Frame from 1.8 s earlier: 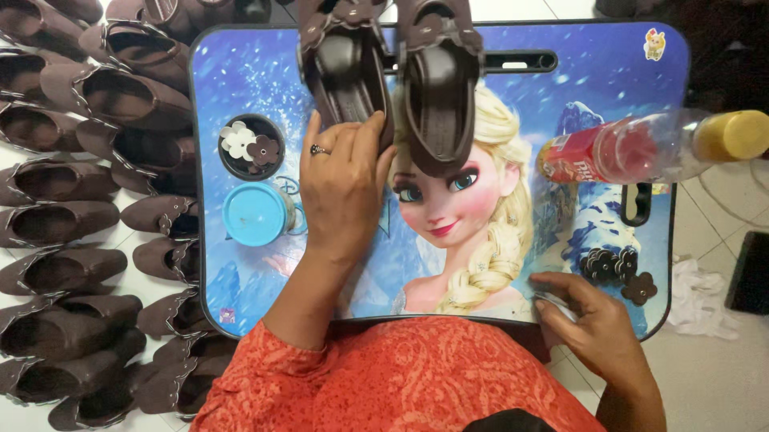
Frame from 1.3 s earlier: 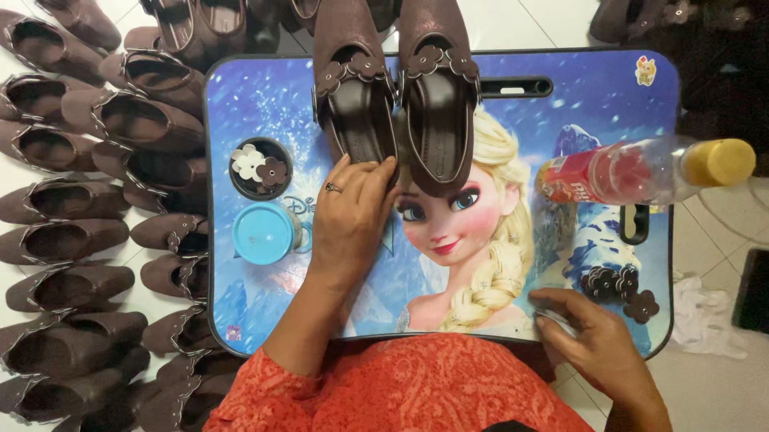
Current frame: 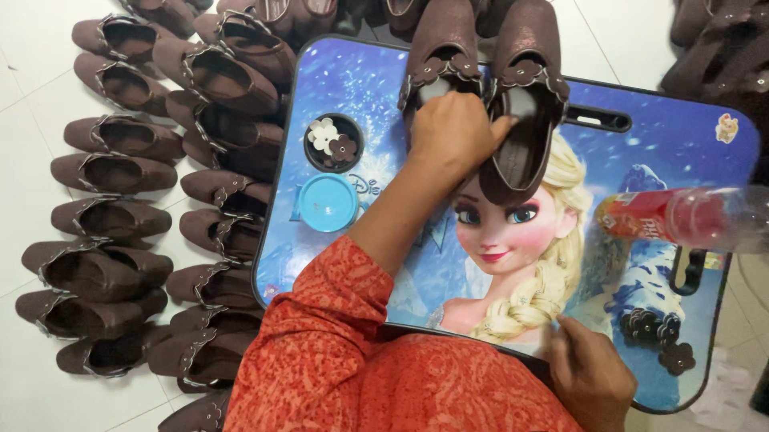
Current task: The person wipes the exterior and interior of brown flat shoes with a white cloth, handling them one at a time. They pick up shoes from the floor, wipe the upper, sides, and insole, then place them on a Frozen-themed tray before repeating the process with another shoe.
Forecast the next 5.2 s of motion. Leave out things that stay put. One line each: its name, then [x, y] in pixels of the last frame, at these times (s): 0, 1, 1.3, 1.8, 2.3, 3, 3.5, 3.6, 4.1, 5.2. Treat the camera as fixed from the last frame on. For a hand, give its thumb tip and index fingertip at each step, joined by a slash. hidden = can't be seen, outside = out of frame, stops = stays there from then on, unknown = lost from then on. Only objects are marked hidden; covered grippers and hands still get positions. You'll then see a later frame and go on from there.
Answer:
brown flat shoe with flowers: [442, 66] outside [44, 331] [144, 319] [182, 297] [181, 120] [179, 64] [180, 62] hidden hidden
brown flat shoe with flowers: [525, 96] [137, 198] [82, 289] [160, 275] [199, 252] [190, 75] [218, 29] [219, 30] hidden hidden
left hand: [509, 122]/[470, 127] [77, 186]/[94, 218] [115, 308]/[131, 343] [175, 286]/[192, 310] [217, 257]/[217, 283] [266, 116]/[201, 82] [294, 55]/[242, 32] [297, 59]/[251, 42] [301, 15]/outside [407, 240]/[441, 209]
right hand: [559, 330]/[564, 318] [522, 288]/[524, 283] [528, 284]/[528, 281] [526, 285]/[526, 279] [526, 283]/[526, 276] [507, 283]/[511, 273] [506, 293]/[510, 279] [506, 294]/[509, 280] [502, 297]/[506, 283] [523, 306]/[535, 287]

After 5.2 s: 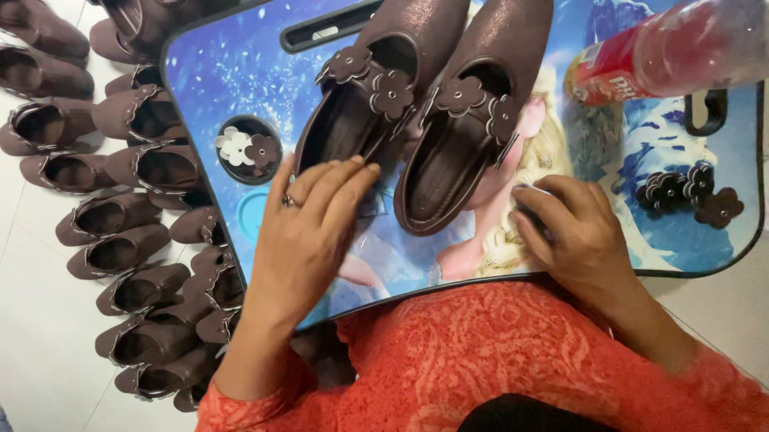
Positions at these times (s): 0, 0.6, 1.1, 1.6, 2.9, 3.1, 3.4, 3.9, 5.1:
shimmery brown flat shoe with flowers: [472, 114] [460, 118] [455, 122] [455, 119] [439, 201] [441, 198] [447, 197] [455, 196] [448, 204]
small white wiping cloth: [529, 211] outside outside hidden [555, 161] [474, 205] [477, 225] [439, 257] [561, 108]
plastic bottle with pink label and yellow cap: [673, 50] [673, 50] [673, 50] outside [669, 53] stops
left hand: [356, 214]/[370, 168] [450, 223]/[392, 162] [448, 223]/[387, 160] [447, 224]/[389, 159] [357, 259]/[374, 226] [360, 259]/[377, 226] [366, 261]/[385, 225] [378, 261]/[388, 226] [372, 264]/[385, 227]
right hand: [521, 217]/[525, 193] outside outside outside [540, 158]/[541, 149] [494, 209]/[487, 195] [477, 232]/[470, 220] [454, 275]/[440, 259] [576, 126]/[569, 107]

